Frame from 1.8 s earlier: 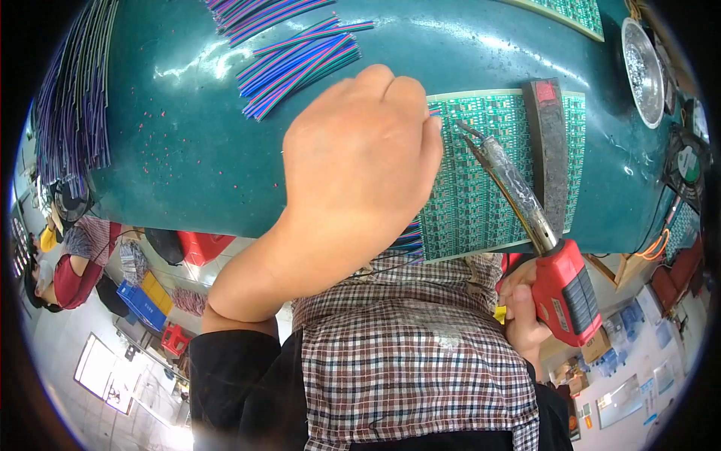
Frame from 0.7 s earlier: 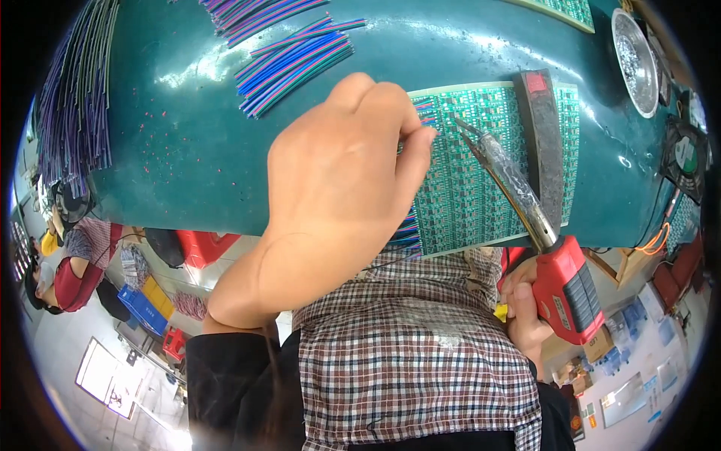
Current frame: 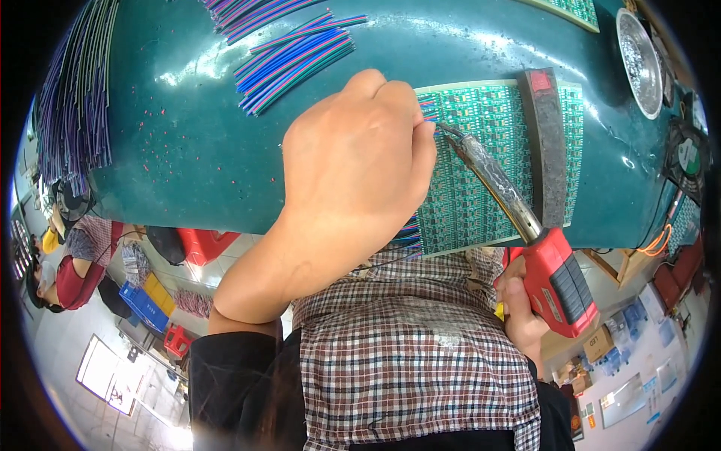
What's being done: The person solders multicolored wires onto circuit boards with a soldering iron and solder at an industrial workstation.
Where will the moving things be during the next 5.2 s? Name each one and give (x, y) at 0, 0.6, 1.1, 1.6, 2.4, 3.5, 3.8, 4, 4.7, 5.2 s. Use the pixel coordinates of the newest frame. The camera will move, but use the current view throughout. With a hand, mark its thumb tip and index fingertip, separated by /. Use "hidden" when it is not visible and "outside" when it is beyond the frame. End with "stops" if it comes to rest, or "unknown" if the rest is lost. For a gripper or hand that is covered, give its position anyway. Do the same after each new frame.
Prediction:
red soldering gun: (539, 241) (539, 244) (542, 246) (544, 249) (553, 253) (556, 254) (556, 255) (557, 256) (540, 251) (541, 253)
multicolored ribbon wire: (430, 120) (429, 120) (428, 120) (431, 120) (432, 119) (384, 131) stops
multicolored ribbon wire: hidden hidden hidden hidden hidden hidden (406, 56) (444, 121) (438, 135) (437, 134)
multicolored ribbon wire: hidden hidden hidden hidden hidden (395, 63) (349, 95) stops
left hand: (417, 123)/(398, 127) (416, 122)/(397, 126) (417, 125)/(399, 127) (419, 123)/(400, 127) (417, 121)/(400, 122) (369, 62)/(366, 48) (385, 55)/(374, 50) (417, 115)/(400, 114) (421, 137)/(404, 144) (422, 137)/(405, 144)
right hand: (506, 278)/(506, 280) (501, 280)/(508, 279) (500, 288)/(505, 274) (505, 285)/(510, 282) (510, 288)/(514, 279) (518, 286)/(521, 276) (517, 286)/(520, 274) (517, 289)/(521, 273) (509, 287)/(506, 282) (507, 287)/(511, 286)

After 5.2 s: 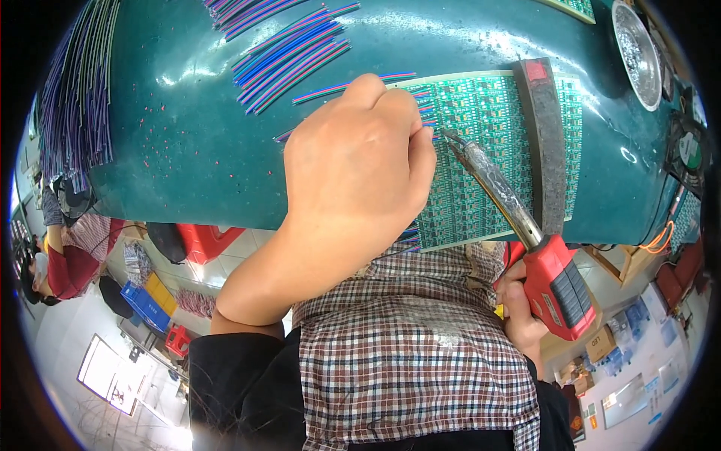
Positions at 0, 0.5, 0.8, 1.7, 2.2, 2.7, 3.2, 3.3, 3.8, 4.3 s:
red soldering gun: (540, 248) (544, 249) (540, 250) (537, 251) (549, 255) (552, 255) (554, 259) (555, 259) (540, 254) (536, 251)
multicolored ribbon wire: (429, 125) (427, 124) (427, 124) (428, 125) (377, 148) stops
multicolored ribbon wire: (341, 88) (341, 88) (341, 88) (341, 88) (341, 88) (391, 64) (434, 136) (441, 148) (431, 138) (431, 137)
left hand: (415, 129)/(398, 136) (414, 131)/(397, 136) (414, 130)/(397, 136) (415, 132)/(400, 133) (394, 100)/(381, 99) (372, 65)/(366, 55) (410, 143)/(405, 137) (414, 149)/(409, 144) (424, 143)/(402, 150) (423, 143)/(403, 151)
right hand: (505, 283)/(509, 281) (498, 290)/(504, 274) (499, 290)/(504, 274) (492, 290)/(501, 275) (508, 287)/(513, 287) (511, 288)/(516, 287) (515, 290)/(517, 290) (514, 290)/(516, 291) (496, 292)/(503, 277) (494, 291)/(500, 279)

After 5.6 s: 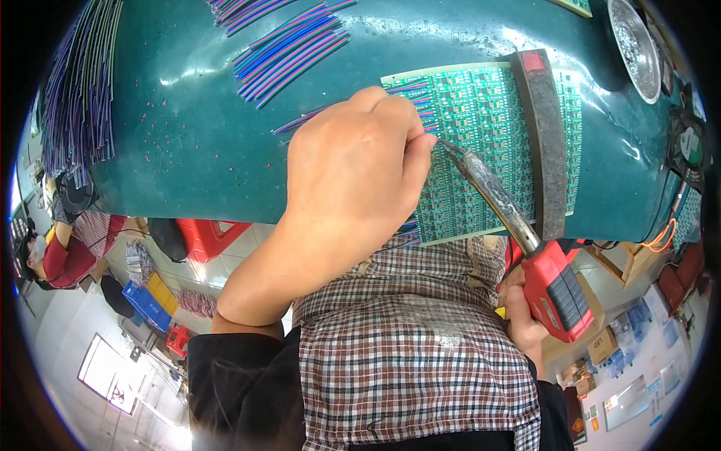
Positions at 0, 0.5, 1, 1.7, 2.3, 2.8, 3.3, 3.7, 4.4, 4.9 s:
red soldering gun: (539, 253) (540, 255) (539, 255) (549, 256) (553, 258) (543, 256) (535, 253) (534, 253) (539, 259) (539, 259)
multicolored ribbon wire: (431, 132) (433, 133) (434, 133) (382, 158) stops
multicolored ribbon wire: hidden hidden hidden (336, 49) (371, 49) (435, 141) stops
left hand: (420, 135)/(401, 141) (422, 137)/(405, 143) (422, 139)/(406, 143) (339, 58)/(324, 57) (344, 57)/(332, 50) (424, 147)/(408, 152) stops
right hand: (495, 293)/(503, 279) (497, 292)/(505, 280) (498, 292)/(503, 280) (506, 291)/(517, 270) (510, 292)/(522, 272) (496, 295)/(503, 280) (492, 292)/(502, 277) (493, 292)/(501, 280) (496, 295)/(504, 280) (494, 299)/(503, 282)

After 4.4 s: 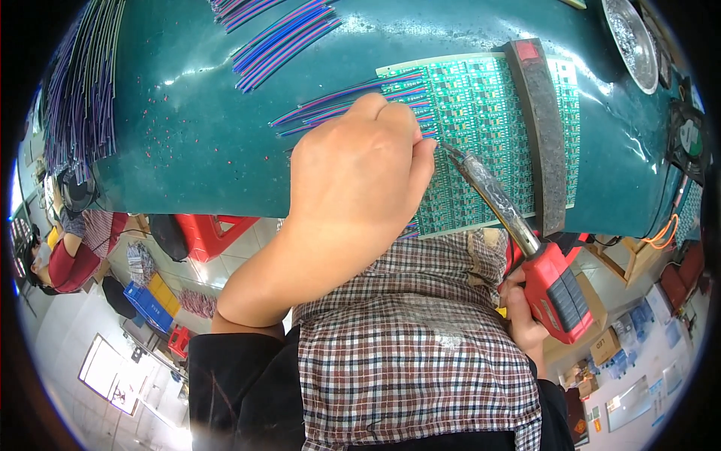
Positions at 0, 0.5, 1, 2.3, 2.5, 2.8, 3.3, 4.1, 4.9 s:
multicolored ribbon wire: (431, 136) (431, 136) (432, 137) (378, 159) (378, 159) hidden hidden hidden hidden
multicolored ribbon wire: hidden hidden hidden (345, 47) (312, 68) stops
multicolored ribbon wire: hidden hidden hidden hidden (320, 27) (430, 148) stops
left hand: (420, 143)/(399, 148) (421, 141)/(400, 145) (421, 142)/(403, 146) (328, 55)/(312, 48) (316, 44)/(302, 38) (403, 144)/(392, 137) (416, 152)/(400, 157) stops

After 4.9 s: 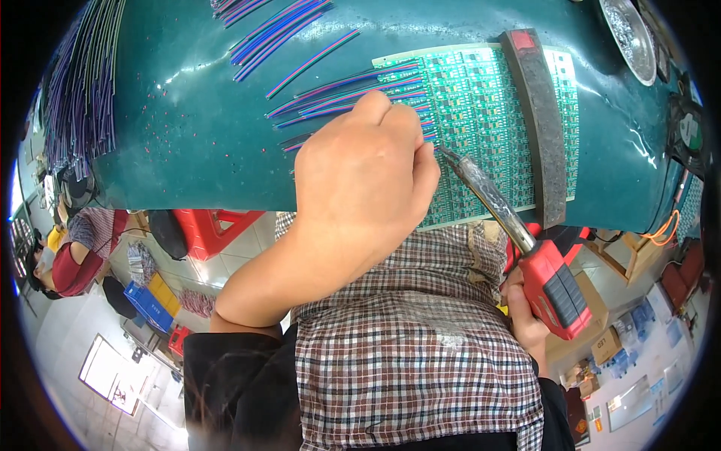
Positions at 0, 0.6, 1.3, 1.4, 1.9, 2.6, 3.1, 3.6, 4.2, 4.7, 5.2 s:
red soldering gun: (535, 253) (537, 257) (538, 257) (538, 256) (543, 259) (541, 254) (607, 256) (533, 250) (682, 252) hidden hidden
multicolored ribbon wire: (311, 62) (311, 62) (311, 62) (311, 62) (311, 62) (311, 62) (311, 62) (311, 62) (311, 62) (337, 37) outside
multicolored ribbon wire: (430, 141) (432, 141) (431, 142) (432, 141) (432, 142) (431, 141) (429, 140) (430, 141) (403, 137) (359, 134) (359, 134)
left hand: (420, 145)/(402, 151) (421, 145)/(403, 150) (420, 148)/(403, 148) (419, 148)/(403, 149) (418, 148)/(402, 148) (418, 147)/(402, 148) (415, 147)/(401, 148) (416, 146)/(402, 149) (399, 144)/(382, 147) (330, 46)/(318, 43) (317, 13)/(299, 19)
right hand: (497, 292)/(507, 272) (496, 295)/(507, 275) (496, 296)/(509, 275) (495, 294)/(508, 274) (497, 297)/(506, 279) (499, 291)/(508, 274) (564, 290)/(562, 263) (496, 289)/(506, 273) (632, 257)/(643, 237) (683, 221)/(695, 212) (675, 314)/(688, 294)

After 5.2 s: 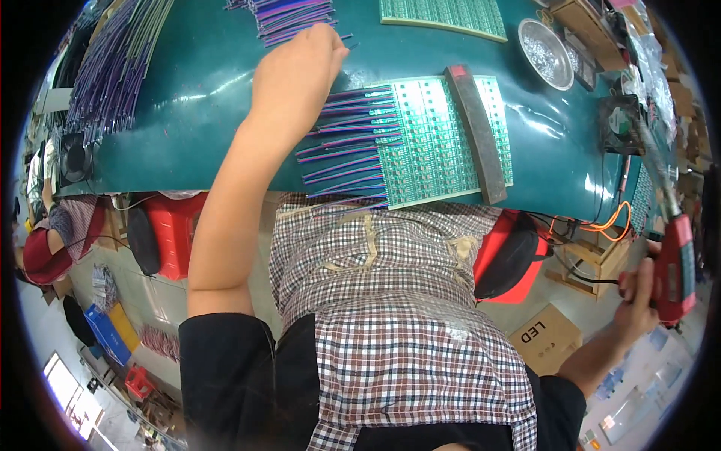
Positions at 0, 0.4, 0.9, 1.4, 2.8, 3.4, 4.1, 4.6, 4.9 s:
red soldering gun: (675, 223) (569, 228) (513, 248) (508, 241) (519, 252) (517, 256) (517, 257) (512, 259) (523, 257)
multicolored ribbon wire: (344, 38) (403, 149) (413, 160) (414, 154) (418, 154) stops
left hand: (341, 55)/(327, 57) (396, 153)/(381, 155) (404, 162)/(390, 165) (406, 160)/(390, 166) (408, 161)/(398, 163) (413, 164)/(399, 167) stops
right hand: (645, 261)/(651, 242) (535, 266)/(542, 243) (485, 286)/(487, 263) (484, 275)/(482, 272) (489, 289)/(492, 281) (487, 294)/(492, 278) (491, 291)/(493, 283) (491, 291)/(491, 287) (492, 290)/(495, 279)

